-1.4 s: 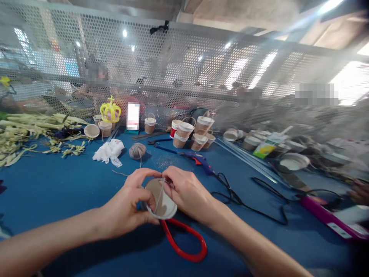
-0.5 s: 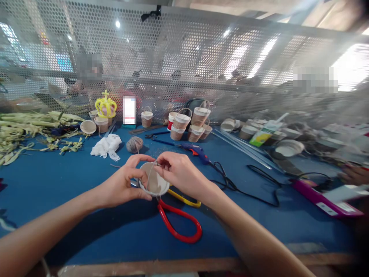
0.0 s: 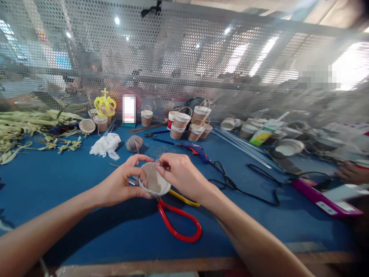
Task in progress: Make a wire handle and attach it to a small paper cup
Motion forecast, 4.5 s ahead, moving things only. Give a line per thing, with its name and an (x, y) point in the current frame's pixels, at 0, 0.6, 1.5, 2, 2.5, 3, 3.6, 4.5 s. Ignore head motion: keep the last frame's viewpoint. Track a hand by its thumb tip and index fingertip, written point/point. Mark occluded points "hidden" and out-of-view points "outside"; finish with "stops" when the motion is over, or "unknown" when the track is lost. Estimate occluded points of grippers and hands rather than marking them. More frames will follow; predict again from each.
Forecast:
small lace-trimmed paper cup with wire handle: (155, 181) (153, 181) (154, 197) (153, 200) (152, 198) (150, 189) (153, 187) (156, 185)
left hand: (152, 195)/(146, 189) (150, 193)/(145, 188) (146, 206)/(141, 198) (143, 207)/(136, 197) (142, 210)/(136, 197) (144, 202)/(138, 193) (147, 204)/(142, 198) (144, 189)/(146, 197)
right hand: (159, 166)/(161, 172) (156, 168)/(150, 170) (158, 169)/(148, 160) (160, 170)/(152, 165) (158, 170)/(152, 165) (157, 171)/(160, 167) (162, 173)/(163, 179) (169, 168)/(169, 178)

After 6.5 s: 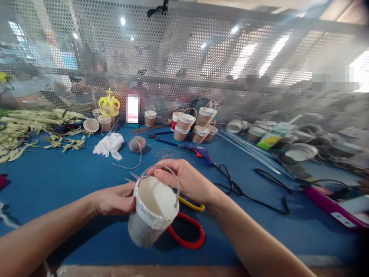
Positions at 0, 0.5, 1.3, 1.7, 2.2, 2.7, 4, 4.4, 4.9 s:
small lace-trimmed paper cup with wire handle: (152, 210) (152, 195) (153, 197) (153, 208) (153, 190) (145, 169) (147, 166) (148, 173) (146, 172)
left hand: (136, 203)/(169, 192) (148, 207)/(160, 175) (150, 215)/(161, 181) (146, 225)/(166, 198) (152, 214)/(155, 171) (151, 188)/(146, 159) (149, 186)/(146, 154) (147, 190)/(143, 153) (144, 183)/(141, 151)
right hand: (151, 173)/(149, 179) (155, 172)/(155, 168) (159, 170)/(157, 158) (149, 185)/(149, 184) (156, 170)/(157, 173) (148, 188)/(149, 177) (154, 179)/(157, 169) (154, 190)/(156, 191) (161, 190)/(161, 178)

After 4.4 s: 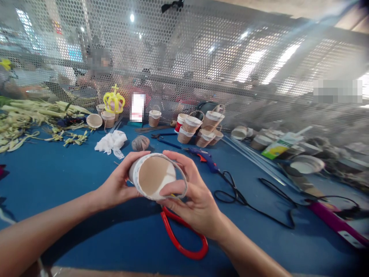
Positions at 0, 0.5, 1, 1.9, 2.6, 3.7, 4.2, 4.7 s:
small lace-trimmed paper cup with wire handle: (153, 176) (152, 175) (151, 173) (157, 174) (171, 162) (162, 171) (155, 165) (155, 167)
left hand: (151, 193)/(150, 154) (148, 185)/(148, 152) (148, 187)/(147, 152) (152, 197)/(157, 167) (133, 173)/(134, 157) (160, 191)/(165, 156) (153, 180)/(155, 143) (151, 175)/(156, 145)
right hand: (159, 195)/(162, 197) (168, 197)/(170, 184) (173, 188)/(171, 189) (153, 196)/(163, 151) (166, 166)/(179, 141) (164, 190)/(173, 184) (161, 176)/(167, 184) unknown

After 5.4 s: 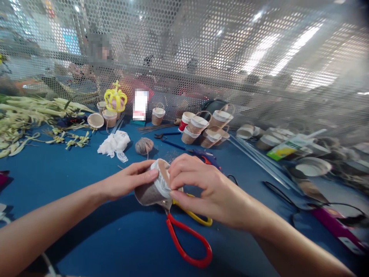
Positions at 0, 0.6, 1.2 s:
small lace-trimmed paper cup with wire handle: (155, 185) (164, 174) (159, 174)
left hand: (161, 170)/(169, 166) (150, 169)/(147, 171) (169, 193)/(162, 157)
right hand: (171, 188)/(172, 197) (179, 181)/(182, 191) (171, 182)/(175, 193)

